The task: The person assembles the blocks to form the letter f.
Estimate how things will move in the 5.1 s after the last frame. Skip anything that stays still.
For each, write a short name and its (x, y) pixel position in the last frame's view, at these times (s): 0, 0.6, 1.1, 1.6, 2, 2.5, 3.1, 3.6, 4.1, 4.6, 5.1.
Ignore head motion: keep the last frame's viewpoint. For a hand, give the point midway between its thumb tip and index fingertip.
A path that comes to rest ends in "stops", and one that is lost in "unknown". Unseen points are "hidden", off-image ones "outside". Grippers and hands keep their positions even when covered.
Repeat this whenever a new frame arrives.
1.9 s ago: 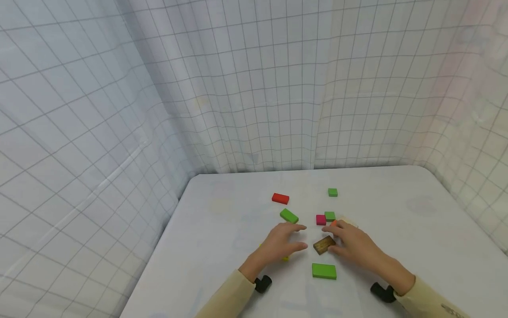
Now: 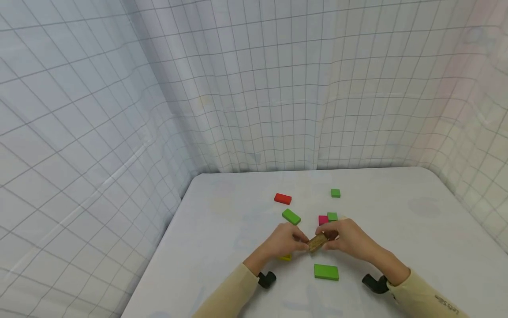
brown wooden block: (317, 242) (311, 242) (307, 251) (305, 254) (307, 258) stops
left hand: (300, 245) (296, 248) (295, 253) (293, 255) (293, 260) (295, 260) (295, 260) (295, 260) (289, 253) (273, 247) (271, 250)
right hand: (311, 241) (302, 235) (300, 242) (296, 245) (296, 250) (299, 261) stops

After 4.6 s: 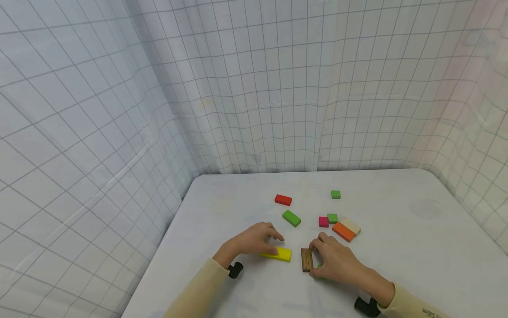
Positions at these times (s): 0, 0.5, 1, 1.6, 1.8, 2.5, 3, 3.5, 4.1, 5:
long yellow block: (277, 254) (276, 254) (276, 254) (275, 256) (275, 256) (283, 242) (293, 233) (301, 230) (303, 234) (306, 234)
left hand: (273, 247) (271, 251) (271, 253) (270, 253) (272, 251) (281, 233) (288, 224) (294, 221) (294, 225) (296, 234)

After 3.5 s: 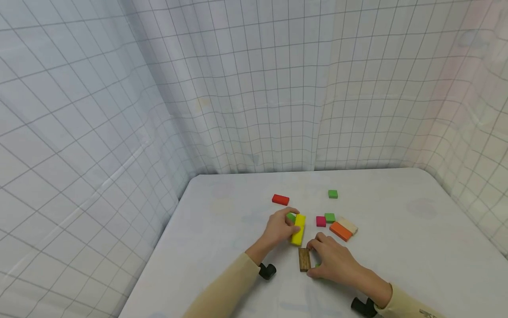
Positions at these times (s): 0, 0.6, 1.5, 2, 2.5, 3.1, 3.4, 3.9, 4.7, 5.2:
green rectangular block: (317, 265) (317, 265) (317, 265) (317, 265) (317, 265) (317, 265) (331, 270) (331, 270) (329, 258) (327, 243)
left hand: (291, 221) (292, 225) (294, 233) (294, 233) (294, 232) (294, 234) (296, 240) (296, 245) stops
right hand: (298, 263) (299, 263) (301, 265) (301, 265) (302, 266) (313, 263) (317, 269) (317, 272) (316, 259) (315, 246)

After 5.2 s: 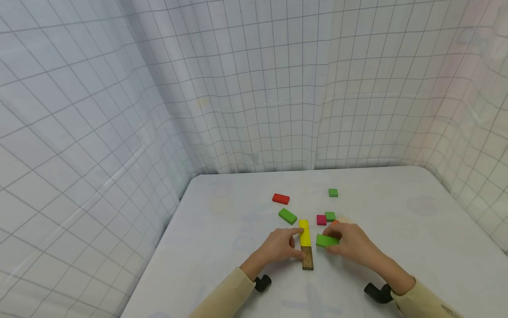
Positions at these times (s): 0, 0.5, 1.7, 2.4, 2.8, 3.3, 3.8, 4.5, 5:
green rectangular block: (327, 241) (323, 228) (307, 206) (303, 211) stops
left hand: (297, 244) (297, 244) (298, 248) (299, 252) stops
right hand: (316, 244) (310, 226) (295, 206) (293, 207) (292, 208) (292, 210) (291, 210) (295, 205) (312, 204)

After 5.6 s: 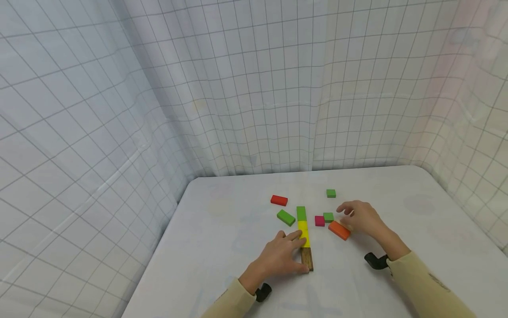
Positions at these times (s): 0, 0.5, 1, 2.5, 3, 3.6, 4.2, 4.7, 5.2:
cream wooden block: (340, 219) (340, 219) (343, 220) (340, 211) (329, 206) (319, 204) (314, 208) stops
right hand: (331, 216) (334, 222) (337, 223) (330, 210) (320, 204) (311, 204) (306, 207) stops

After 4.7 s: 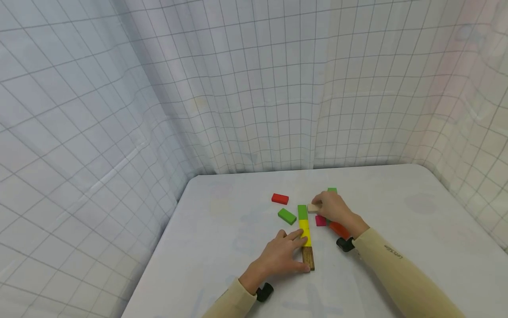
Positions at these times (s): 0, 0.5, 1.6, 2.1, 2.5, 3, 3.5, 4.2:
left hand: (301, 254) (301, 254) (288, 231) (281, 218) (282, 217) (280, 217) (279, 218) (280, 212)

